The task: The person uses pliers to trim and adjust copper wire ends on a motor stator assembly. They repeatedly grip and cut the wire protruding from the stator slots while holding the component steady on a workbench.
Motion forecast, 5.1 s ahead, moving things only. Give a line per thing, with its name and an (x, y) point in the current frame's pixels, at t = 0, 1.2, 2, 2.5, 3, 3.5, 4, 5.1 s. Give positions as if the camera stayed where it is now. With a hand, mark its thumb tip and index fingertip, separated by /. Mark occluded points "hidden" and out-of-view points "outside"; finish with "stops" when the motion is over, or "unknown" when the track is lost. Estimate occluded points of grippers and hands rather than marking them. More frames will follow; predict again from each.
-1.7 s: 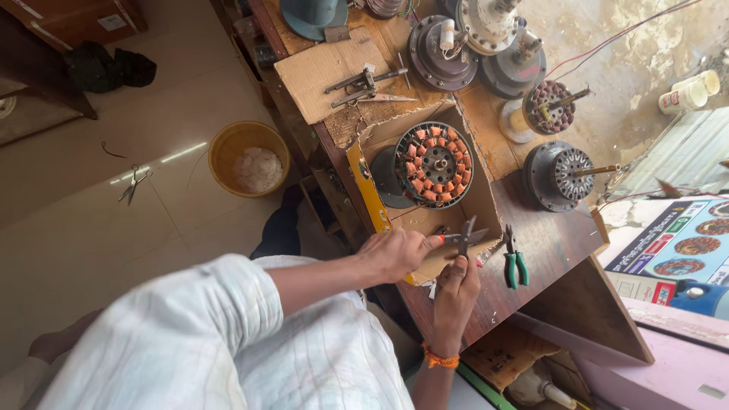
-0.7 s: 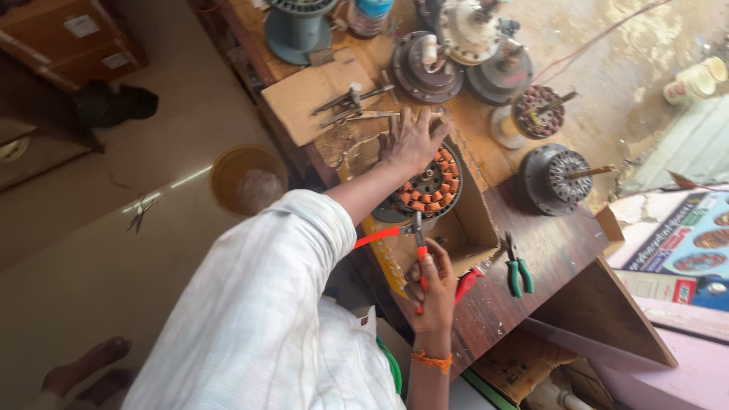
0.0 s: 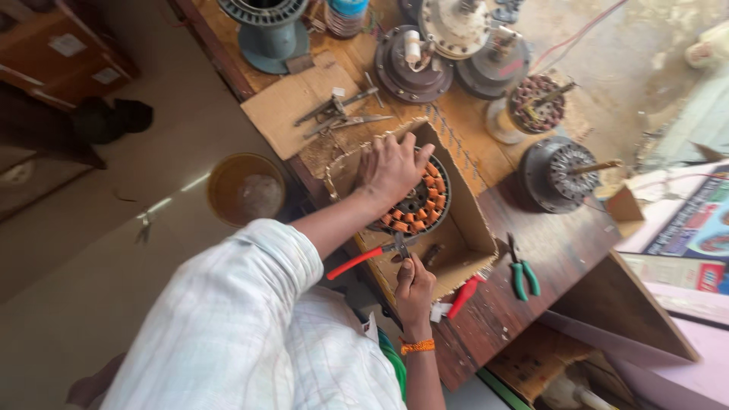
red-handled cutting pliers: (395, 248) (386, 241) (386, 242) (383, 238) (386, 243) (383, 244) (379, 243) (453, 292)
motor stator with orange copper coils: (411, 195) (400, 191) (409, 195) (393, 189) (393, 189) (398, 191) (404, 187) (404, 184)
left hand: (431, 144)/(409, 143) (423, 148)/(400, 149) (443, 154)/(418, 148) (331, 255)/(329, 261) (346, 284)/(344, 289) (379, 150)/(368, 157) (390, 152)/(386, 150) (363, 156)/(366, 158)
right hand: (409, 256)/(399, 261) (401, 249)/(398, 257) (408, 279)/(400, 253) (410, 276)/(413, 257) (380, 281)/(354, 260) (388, 270)/(354, 266) (373, 267)/(351, 258) (426, 303)/(413, 299)

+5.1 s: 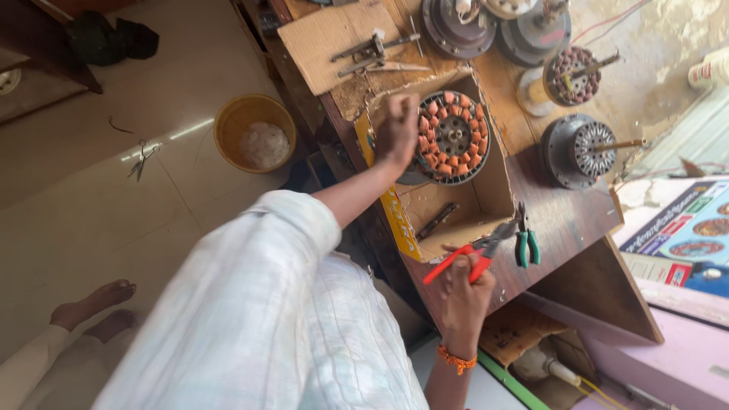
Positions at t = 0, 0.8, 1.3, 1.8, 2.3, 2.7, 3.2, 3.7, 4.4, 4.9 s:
red-handled cutting pliers: (486, 246) (436, 220) (435, 208) (434, 193) (441, 199) (438, 194) (431, 177) (439, 171) (430, 185) (425, 188)
left hand: (414, 102)/(411, 108) (422, 211)/(400, 228) (442, 112)/(432, 114) (474, 85)/(452, 92) (481, 95)/(459, 96) (487, 93)/(469, 82) (492, 88)/(475, 76) (506, 82)/(486, 72) (381, 232)/(377, 236) (442, 161)/(423, 98)
right hand: (459, 254)/(443, 250) (445, 240)/(448, 224) (445, 233)/(442, 219) (448, 222)/(438, 211) (453, 222)/(443, 212) (446, 206)/(435, 209) (446, 188)/(429, 197) (448, 199)/(436, 197) (433, 211)/(403, 198) (422, 206)/(387, 199)

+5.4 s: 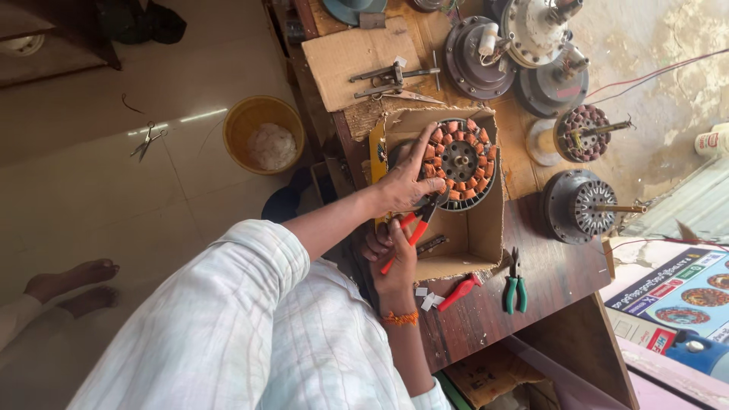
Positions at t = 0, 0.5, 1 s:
red-handled cutting pliers: (421, 215) (488, 305) (469, 341)
left hand: (441, 186)/(430, 122) (440, 185)/(432, 120) (358, 163)/(371, 182)
right hand: (394, 223)/(394, 232) (475, 320)/(465, 314) (454, 335)/(468, 341)

